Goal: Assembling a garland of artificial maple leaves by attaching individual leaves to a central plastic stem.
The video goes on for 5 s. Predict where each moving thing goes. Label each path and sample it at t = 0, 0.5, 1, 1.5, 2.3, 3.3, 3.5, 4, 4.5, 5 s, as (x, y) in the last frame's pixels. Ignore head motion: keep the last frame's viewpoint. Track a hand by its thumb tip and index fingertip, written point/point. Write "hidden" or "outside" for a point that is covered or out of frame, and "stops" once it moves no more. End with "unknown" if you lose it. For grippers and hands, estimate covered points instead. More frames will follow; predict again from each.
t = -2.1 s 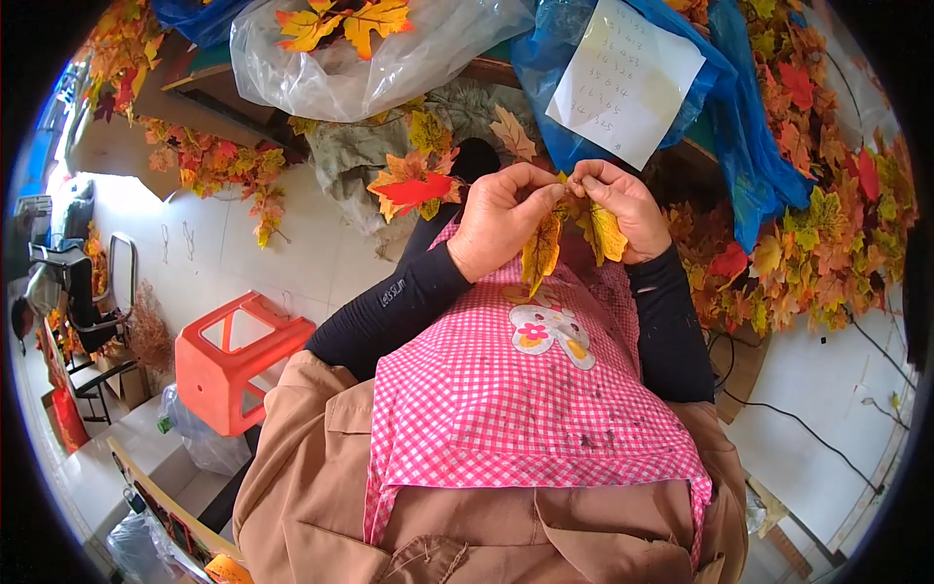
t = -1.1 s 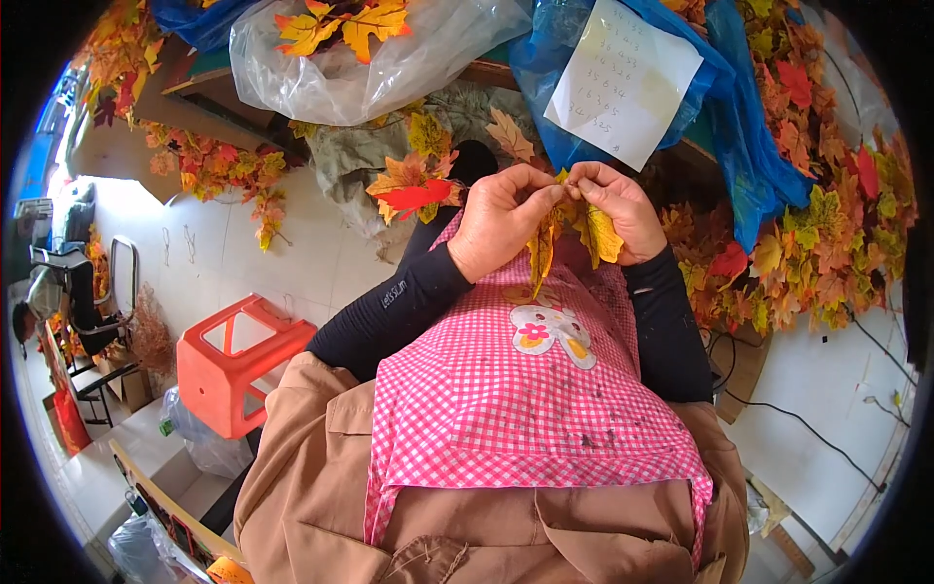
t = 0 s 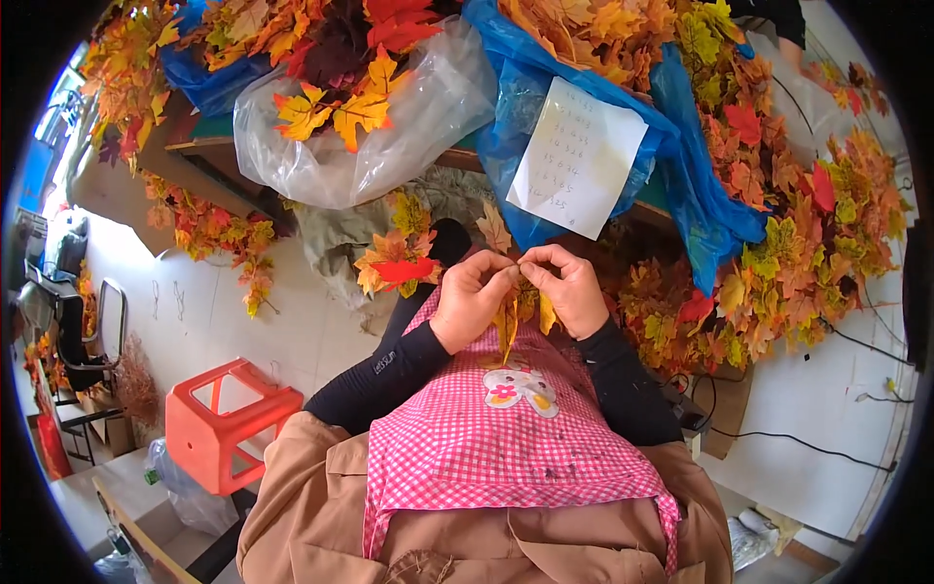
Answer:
maple leaf garland: (509, 310) (510, 329) (498, 321) (489, 311) (474, 295) (435, 283) (434, 279) (403, 289) (396, 289) (411, 289)
yellow-green veined maple leaf: (546, 310) (551, 318) (553, 305) (552, 295) (500, 283) hidden hidden hidden hidden hidden
left hand: (513, 272)/(513, 273) (512, 290)/(515, 288) (507, 288)/(508, 280) (502, 281)/(506, 280) (468, 254)/(477, 271) (511, 286)/(514, 271) (515, 292)/(512, 280) (397, 282)/(391, 281) (475, 294)/(477, 291) (494, 309)/(492, 309)
right hand: (526, 264)/(523, 260) (526, 274)/(526, 270) (516, 276)/(512, 271) (540, 290)/(523, 266) (530, 271)/(530, 254) (525, 280)/(522, 273) (526, 286)/(524, 276) (499, 329)/(498, 314) (586, 294)/(583, 288) (612, 236)/(609, 227)

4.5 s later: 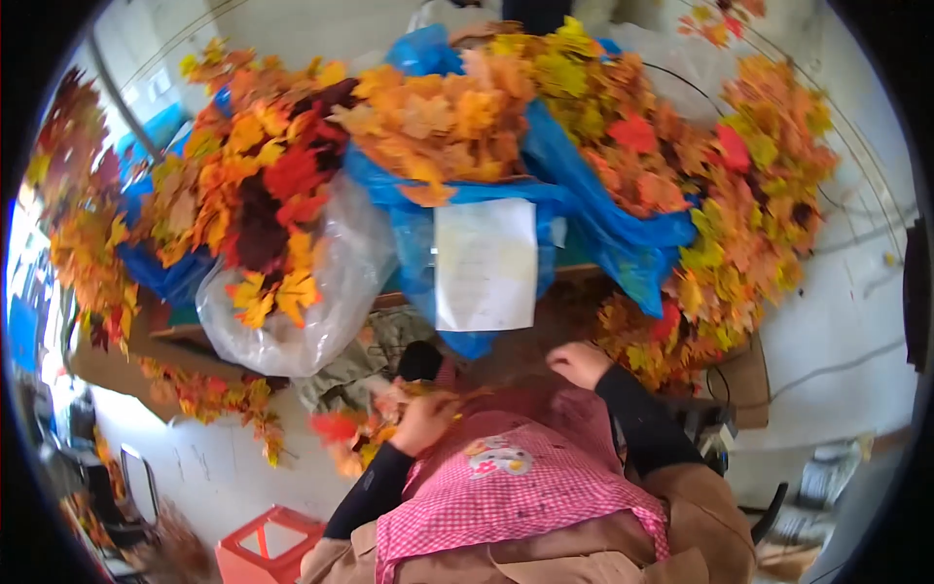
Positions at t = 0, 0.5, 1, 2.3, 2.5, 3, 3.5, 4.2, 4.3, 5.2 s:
maple leaf garland: (382, 423) (399, 416) (388, 419) (395, 399) stops
yellow maple leaf with orange tips: (296, 293) (296, 293) (296, 293) (534, 410) (535, 408) (526, 409) (524, 416) (523, 415) (525, 415) (491, 412)
left hand: (450, 405)/(453, 401) (475, 410)/(474, 409) (462, 407)/(463, 405) (467, 384)/(470, 377) (477, 388)/(479, 382) (477, 386)/(480, 378) (478, 389)/(480, 384) (473, 389)/(473, 383) (474, 389)/(473, 383) (465, 392)/(472, 392)
right hand: (551, 364)/(547, 359) (539, 315)/(535, 307) (314, 279)/(316, 273) (498, 370)/(493, 366) (504, 374)/(495, 369) (499, 367)/(491, 364) (491, 377)/(485, 373) (488, 378)/(480, 368) (491, 378)/(479, 361) (504, 377)/(497, 360)

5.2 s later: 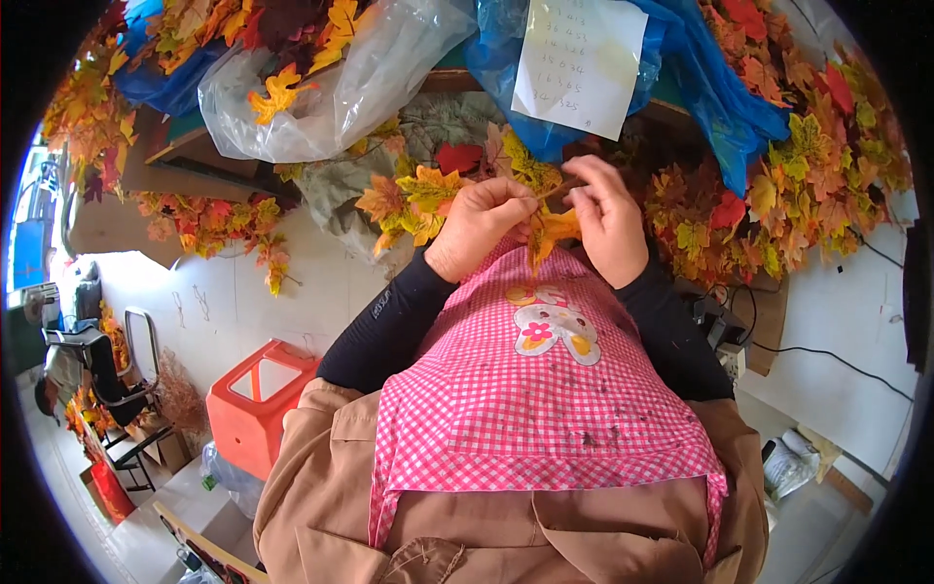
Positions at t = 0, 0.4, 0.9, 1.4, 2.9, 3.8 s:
maple leaf garland: (445, 193) (449, 189) (445, 193) (451, 189) (466, 195) (456, 195)
yellow maple leaf with orange tips: (552, 231) (534, 232) (531, 258) (527, 258) (559, 241) (546, 233)
left hand: (527, 198)/(533, 201) (522, 212)/(524, 200) (526, 202)/(522, 197) (526, 201)/(525, 198) (545, 231)/(548, 242) (532, 224)/(537, 235)
right hand: (577, 193)/(574, 170) (556, 206)/(552, 193) (548, 208)/(551, 191) (546, 225)/(547, 211) outside outside

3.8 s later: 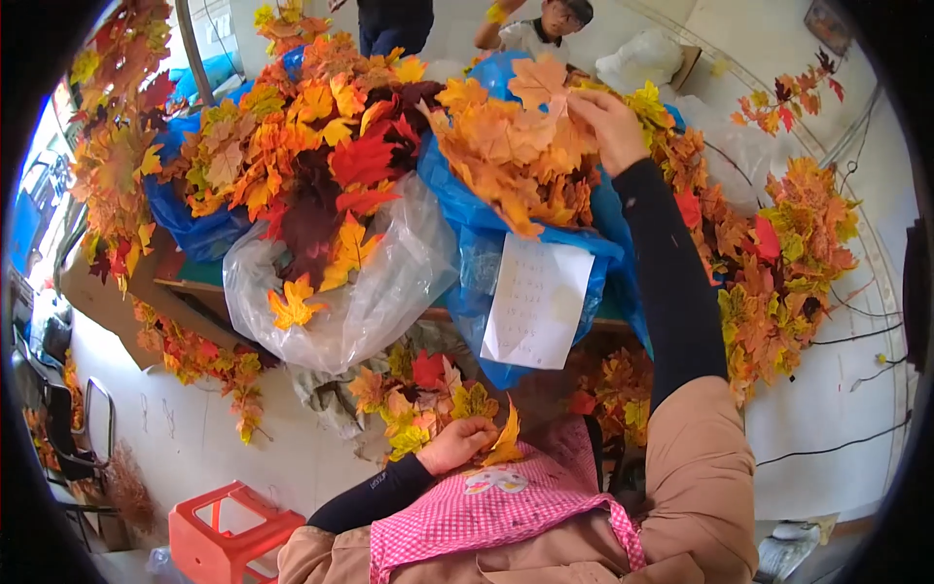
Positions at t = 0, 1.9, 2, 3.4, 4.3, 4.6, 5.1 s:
maple leaf garland: (430, 406) (439, 420) (440, 419) (428, 407) (427, 399) (431, 405) (410, 402)
yellow maple leaf with orange tips: (505, 438) (512, 472) (513, 472) hidden (474, 451) hidden hidden
pale peach maple leaf: (540, 82) (522, 449) (522, 448) (481, 467) (511, 442) (501, 449) (511, 444)
left hand: (493, 432)/(497, 439) (515, 424)/(515, 420) (514, 424)/(515, 420) (501, 411)/(502, 412) (507, 408)/(509, 407) (503, 418)/(502, 413) (499, 423)/(499, 416)
right hand: (573, 103)/(568, 103) (531, 416)/(531, 413) (531, 417)/(530, 414) (498, 457)/(495, 448) (527, 406)/(525, 400) (520, 417)/(517, 409) (467, 328)/(463, 324)

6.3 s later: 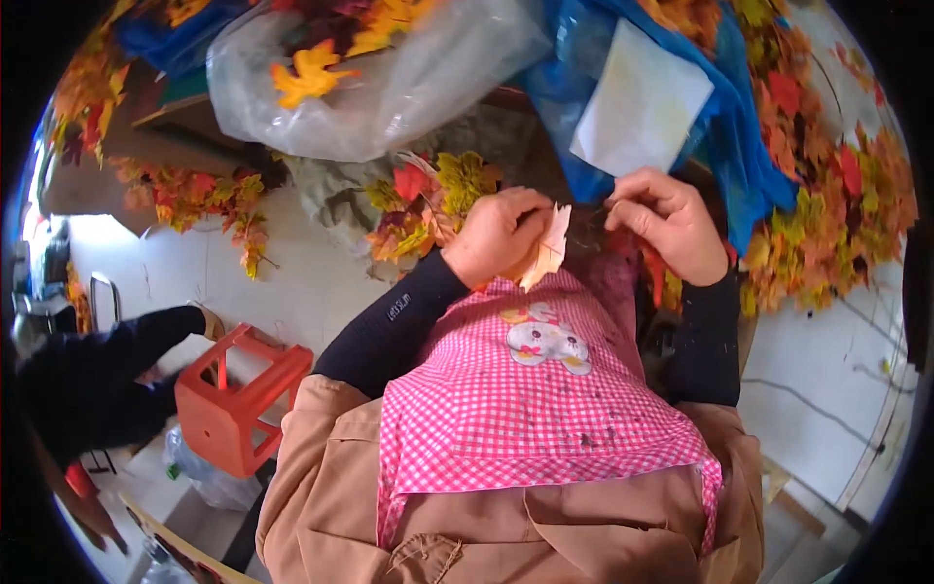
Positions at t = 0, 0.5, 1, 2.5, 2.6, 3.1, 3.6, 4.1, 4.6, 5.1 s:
maple leaf garland: (435, 204) (494, 215) (495, 224) (482, 214) (485, 217) (490, 204) (500, 210) (467, 210) (458, 204) (456, 208)
pale peach maple leaf: (547, 248) (586, 288) (604, 283) (552, 281) (555, 279) (597, 203) hidden hidden hidden hidden
red maple leaf: (652, 267) (627, 312) (643, 285) (597, 304) (610, 305) (608, 279) (618, 310) (577, 287) (575, 273) (585, 295)
green maple leaf: hidden hidden hidden hidden hidden hidden hidden hidden (743, 23) (811, 109)
left hand: (545, 218)/(549, 210) (592, 232)/(592, 223) (599, 239)/(600, 234) (580, 235)/(583, 239) (580, 247)/(583, 247) (592, 232)/(594, 218) (608, 231)/(606, 233) (563, 246)/(563, 238) (557, 245)/(556, 237) (573, 260)/(579, 247)
right hand: (619, 208)/(615, 203) (623, 244)/(621, 235) (637, 229)/(632, 221) (596, 271)/(601, 256) (619, 264)/(616, 252) (640, 219)/(636, 208) (627, 247)/(634, 232) (754, 89)/(746, 90) (738, 29)/(737, 32) (807, 87)/(805, 79)

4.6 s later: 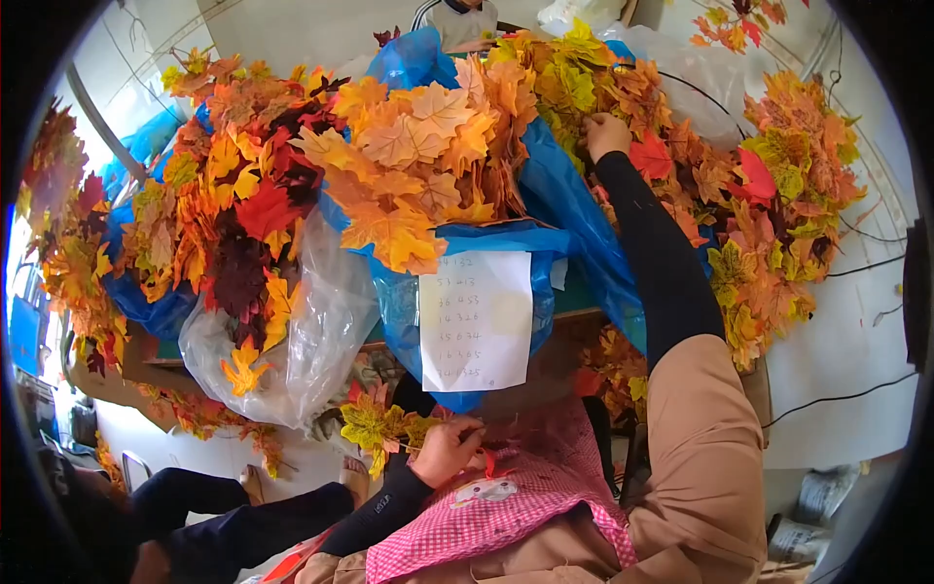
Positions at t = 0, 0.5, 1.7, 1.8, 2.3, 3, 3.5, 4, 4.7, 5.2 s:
maple leaf garland: (387, 428) (383, 434) (380, 467) stops
red maple leaf: (487, 461) (500, 474) (485, 495) (486, 495) (486, 493) (486, 496) (486, 494) (481, 493) hidden hidden
green maple leaf: (587, 105) (670, 158) (511, 461) (512, 459) (509, 456) (495, 464) (501, 461) (506, 464) (466, 481) (513, 467)
left hand: (479, 435)/(479, 428) (488, 448)/(490, 436) (473, 444)/(476, 436) (472, 442)/(476, 433) (473, 438)/(477, 432) (468, 443)/(470, 436) (470, 444)/(470, 440) (467, 449)/(471, 444) (459, 429)/(464, 439) (467, 454)/(463, 424)
right hand: (584, 117)/(588, 118) (653, 139)/(649, 128) (501, 429)/(492, 424) (501, 427)/(493, 422) (499, 423)/(492, 417) (491, 434)/(482, 428) (485, 434)/(477, 427) (487, 440)/(480, 432) (478, 474)/(473, 453) (491, 444)/(486, 437)

